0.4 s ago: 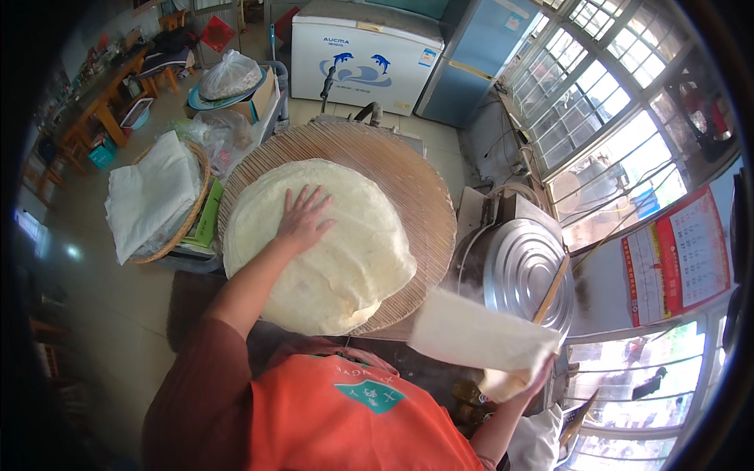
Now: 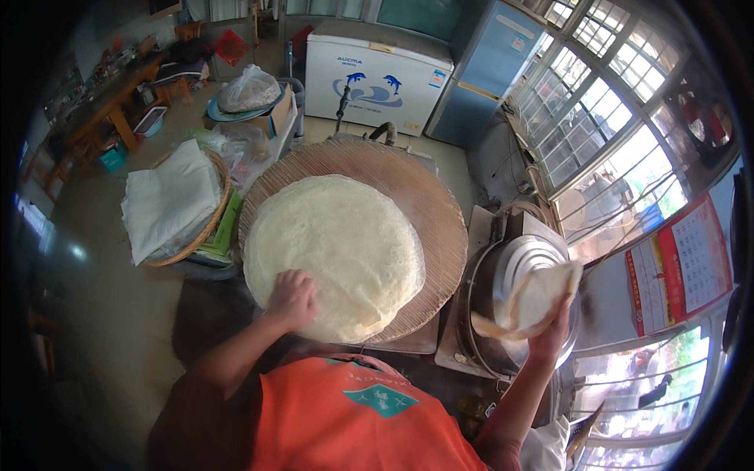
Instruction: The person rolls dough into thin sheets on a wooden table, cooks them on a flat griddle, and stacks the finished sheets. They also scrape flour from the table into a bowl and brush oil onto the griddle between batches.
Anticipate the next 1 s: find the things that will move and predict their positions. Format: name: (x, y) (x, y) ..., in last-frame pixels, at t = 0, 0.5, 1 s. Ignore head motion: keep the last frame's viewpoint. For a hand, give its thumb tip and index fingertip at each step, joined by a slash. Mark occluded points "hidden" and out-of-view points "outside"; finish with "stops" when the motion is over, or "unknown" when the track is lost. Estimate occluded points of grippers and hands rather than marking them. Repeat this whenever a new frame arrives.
thin cooked dough sheet: (533, 301) (342, 260) (346, 282)
left hand: (313, 298)/(310, 290) (259, 264)/(301, 262) (314, 348)/(316, 331)
right hand: (570, 300)/(556, 281) (432, 261)/(411, 260) (424, 291)/(428, 281)

